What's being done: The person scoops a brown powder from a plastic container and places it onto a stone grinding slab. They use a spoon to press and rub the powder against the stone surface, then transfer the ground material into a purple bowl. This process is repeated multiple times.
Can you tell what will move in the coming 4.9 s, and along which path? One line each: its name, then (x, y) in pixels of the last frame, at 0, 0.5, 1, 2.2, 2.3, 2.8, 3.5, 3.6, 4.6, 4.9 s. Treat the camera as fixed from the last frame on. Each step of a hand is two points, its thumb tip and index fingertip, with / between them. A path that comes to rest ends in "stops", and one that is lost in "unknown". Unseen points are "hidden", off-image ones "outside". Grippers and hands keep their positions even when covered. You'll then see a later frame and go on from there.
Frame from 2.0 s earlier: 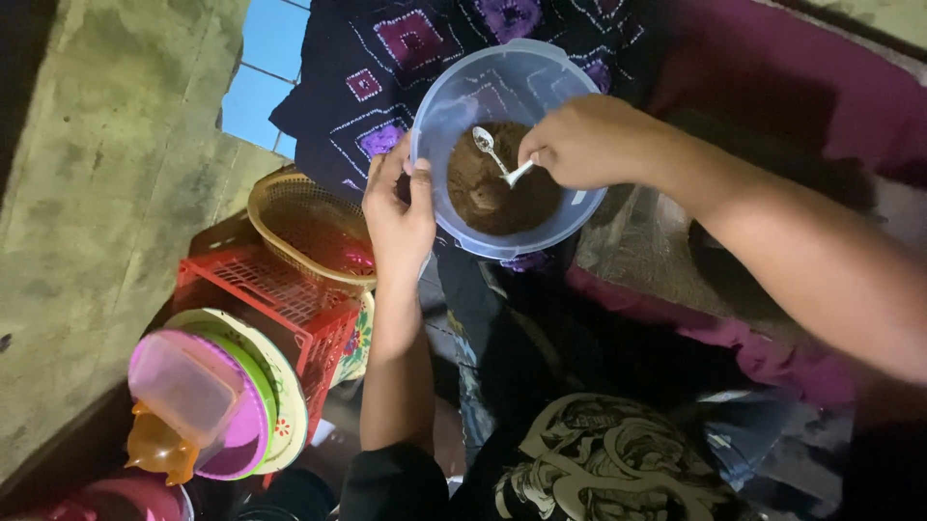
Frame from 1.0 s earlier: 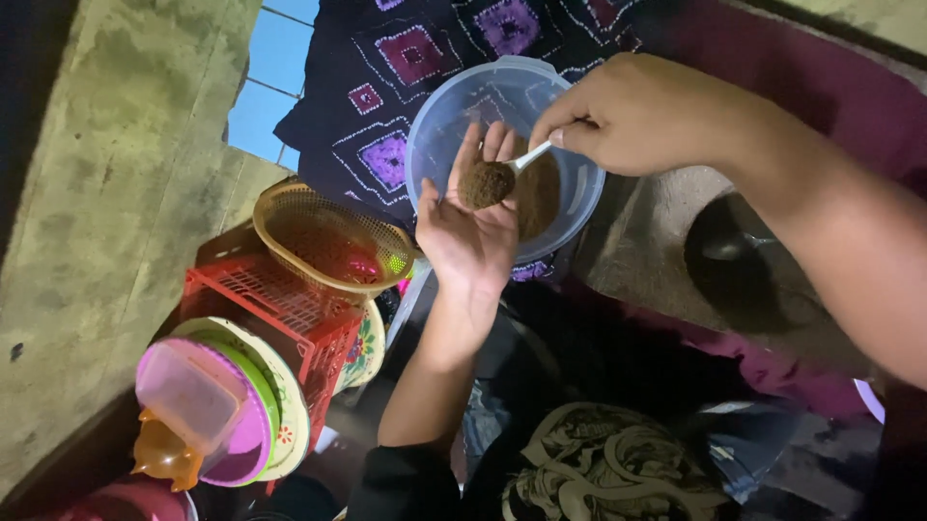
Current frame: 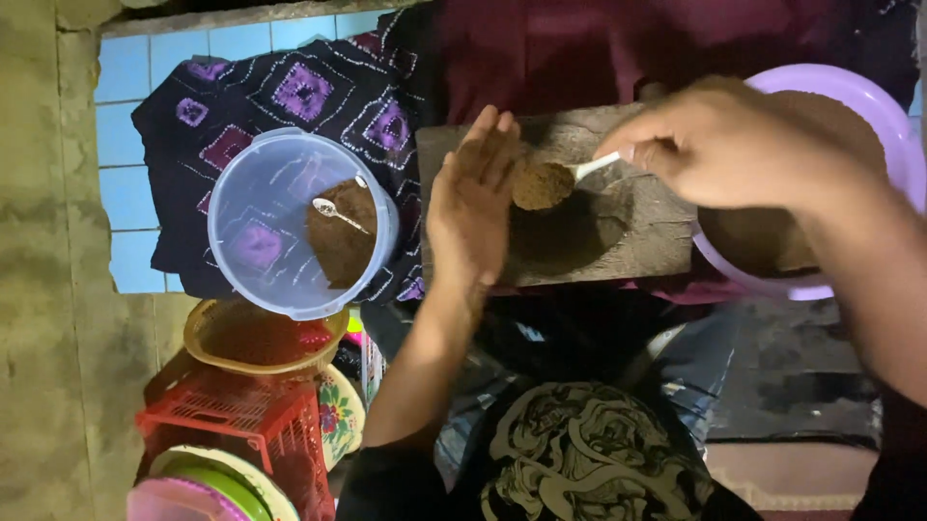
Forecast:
white plastic spoon: (578, 172) (581, 184) (581, 184) (370, 207) (319, 235) (310, 246) (345, 251) (342, 256) (260, 223) (253, 216)
translucent round plastic container: (303, 223) (303, 223) (303, 223) (303, 223) (303, 223) (297, 228) (314, 239) (314, 237) (309, 226) (309, 226)
left hand: (451, 159)/(491, 116) (489, 188)/(499, 158) (487, 187)/(496, 160) (117, 284)/(163, 212) (95, 291)/(97, 246) (208, 266)/(188, 237) (214, 276)/(194, 245) (214, 275)/(192, 243) (112, 327)/(119, 265) (196, 274)/(208, 222)
right hand: (635, 157)/(590, 159) (639, 203)/(615, 191) (646, 209)/(615, 193) (417, 187)/(392, 189) (356, 210)/(349, 221) (304, 225)/(327, 228) (348, 225)/(360, 229) (348, 224)/(361, 234) (258, 193)/(272, 210) (251, 184)/(266, 202)

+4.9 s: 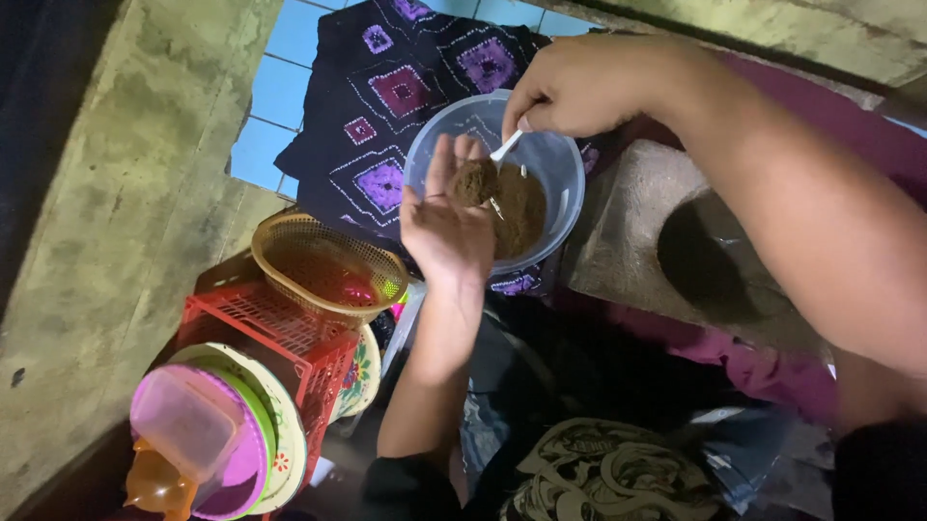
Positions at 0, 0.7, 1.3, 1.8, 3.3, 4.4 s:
white plastic spoon: (498, 153) (655, 160) (757, 228) (782, 248) (497, 184) (513, 227)
translucent round plastic container: (492, 182) (492, 182) (492, 182) (492, 182) (492, 182) (511, 197)
left hand: (401, 185)/(447, 142) (543, 154)/(603, 121) (745, 216)/(753, 169) (722, 227)/(730, 183) (418, 166)/(401, 133) (427, 186)/(428, 154)
right hand: (524, 123)/(511, 145) (694, 138)/(668, 152) (812, 260)/(795, 255) (833, 293)/(811, 270) (526, 173)/(525, 191) (527, 204)/(543, 213)

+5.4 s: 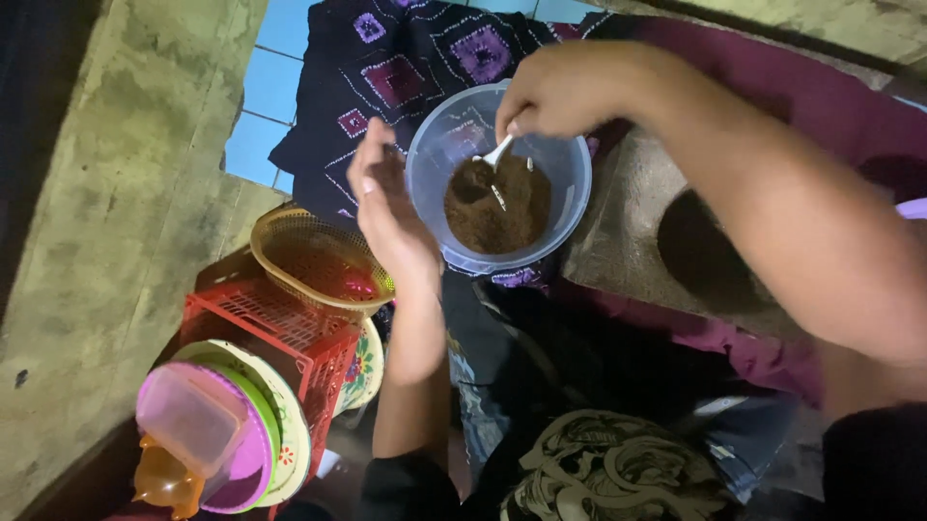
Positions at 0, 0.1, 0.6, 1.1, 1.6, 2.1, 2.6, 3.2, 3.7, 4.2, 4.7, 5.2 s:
white plastic spoon: (492, 158) (497, 152) (588, 160) (813, 210) (774, 237) (777, 239) (785, 239) (730, 215) (482, 183) (491, 214) (495, 207) (506, 149)
left hand: (366, 185)/(375, 131) (371, 179)/(389, 134) (484, 164)/(546, 128) (709, 155)/(736, 131) (758, 191)/(759, 159) (750, 204)/(755, 164) (744, 210)/(748, 168) (588, 166)/(604, 131) (418, 165)/(419, 138) (421, 178)/(423, 148) (401, 162)/(405, 135) (382, 183)/(409, 133)
right hand: (516, 130)/(504, 148) (523, 120)/(512, 141) (622, 132)/(600, 147) (886, 198)/(825, 201) (830, 277)/(808, 258) (834, 271)/(805, 254) (849, 271)/(817, 255) (792, 235)/(767, 221) (486, 157)/(485, 164) (486, 171)/(494, 182) (510, 174)/(514, 188) (537, 113)/(518, 143)

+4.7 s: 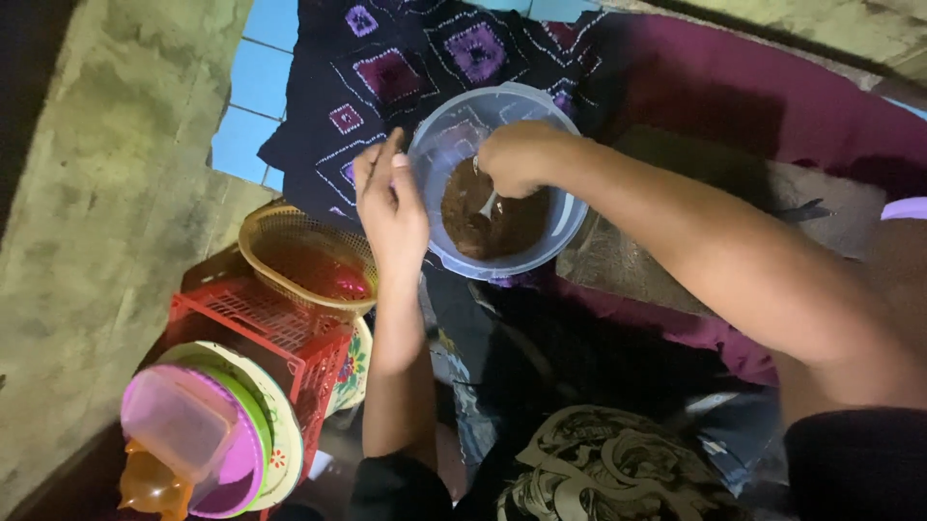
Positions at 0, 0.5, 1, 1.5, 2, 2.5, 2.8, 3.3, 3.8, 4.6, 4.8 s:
white plastic spoon: (488, 207) (501, 149) (533, 149) (745, 161) (762, 216) (795, 227) (770, 224) (682, 188) (604, 199) (510, 212) (503, 206)
left hand: (393, 162)/(397, 133) (375, 184)/(402, 133) (445, 164)/(496, 120) (612, 141)/(670, 110) (785, 181)/(804, 158) (811, 199)/(803, 170) (812, 201)/(791, 170) (584, 133)/(609, 95) (412, 165)/(408, 119) (413, 172)/(420, 123) (408, 151)/(411, 121)
right hand: (503, 174)/(508, 187) (533, 113)/(513, 142) (569, 111)/(552, 134) (814, 129)/(766, 149) (814, 249)/(806, 241) (841, 258)/(825, 241) (838, 263)/(812, 224) (768, 191)/(734, 191) (525, 178)/(535, 177) (534, 180)/(543, 194) (536, 176)/(542, 189)

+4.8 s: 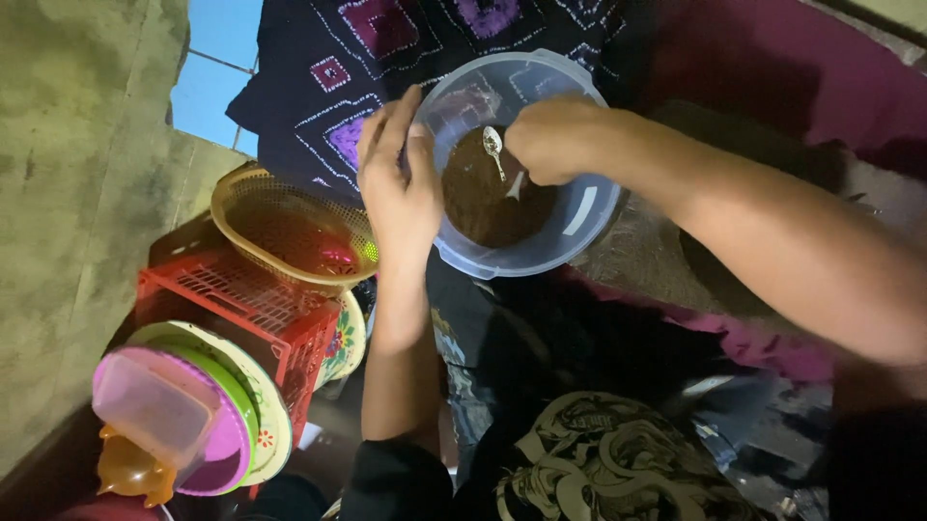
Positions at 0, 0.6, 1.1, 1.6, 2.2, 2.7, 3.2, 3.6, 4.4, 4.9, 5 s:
white plastic spoon: (514, 190) (498, 149) (547, 144) (815, 172) (816, 232) (825, 243) (828, 243) (740, 184) (494, 194) stops
left hand: (411, 129)/(414, 89) (376, 179)/(411, 120) (459, 153)/(526, 104) (667, 147)/(732, 113) (784, 232)/(779, 191) (781, 238)/(788, 196) (792, 234)/(802, 192) (607, 166)/(623, 118) (400, 157)/(403, 93) (400, 168)/(407, 94) (402, 167)/(407, 97)
right hand: (553, 156)/(560, 172) (530, 97)/(508, 132) (588, 93)/(554, 120) (894, 141)/(836, 173) (861, 273)/(846, 251) (871, 289)/(854, 257) (885, 280)/(865, 265) (822, 192)/(798, 196) (492, 160)/(505, 172) (500, 165)/(509, 167) (510, 166)/(517, 168)

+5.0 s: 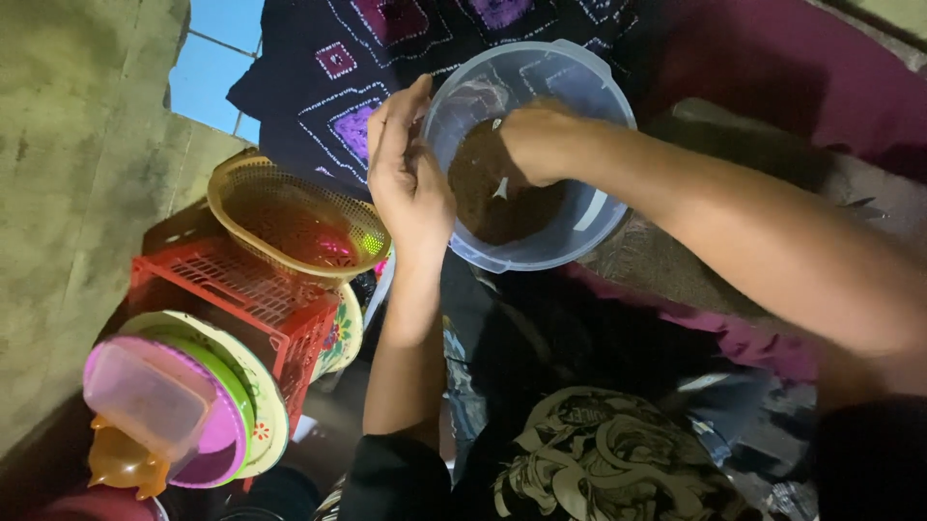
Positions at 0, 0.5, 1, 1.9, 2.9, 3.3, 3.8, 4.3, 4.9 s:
white plastic spoon: (501, 190) (510, 156) (577, 152) (820, 202) (878, 247) (860, 251) (842, 222) (557, 170) (480, 185)
left hand: (417, 157)/(426, 84) (396, 148)/(396, 92) (490, 163)/(556, 111) (763, 199)/(774, 143) (867, 234)/(863, 192) (871, 237)/(871, 197) (833, 208)/(861, 173) (415, 131)/(434, 68) (375, 148)/(372, 82)
right hand: (521, 160)/(528, 162) (532, 124)/(526, 147) (619, 107)/(589, 126) (883, 228)/(863, 195) outside/(921, 263) (917, 276)/(902, 268) (893, 241)/(884, 249) (599, 147)/(599, 161) (486, 158)/(500, 173)

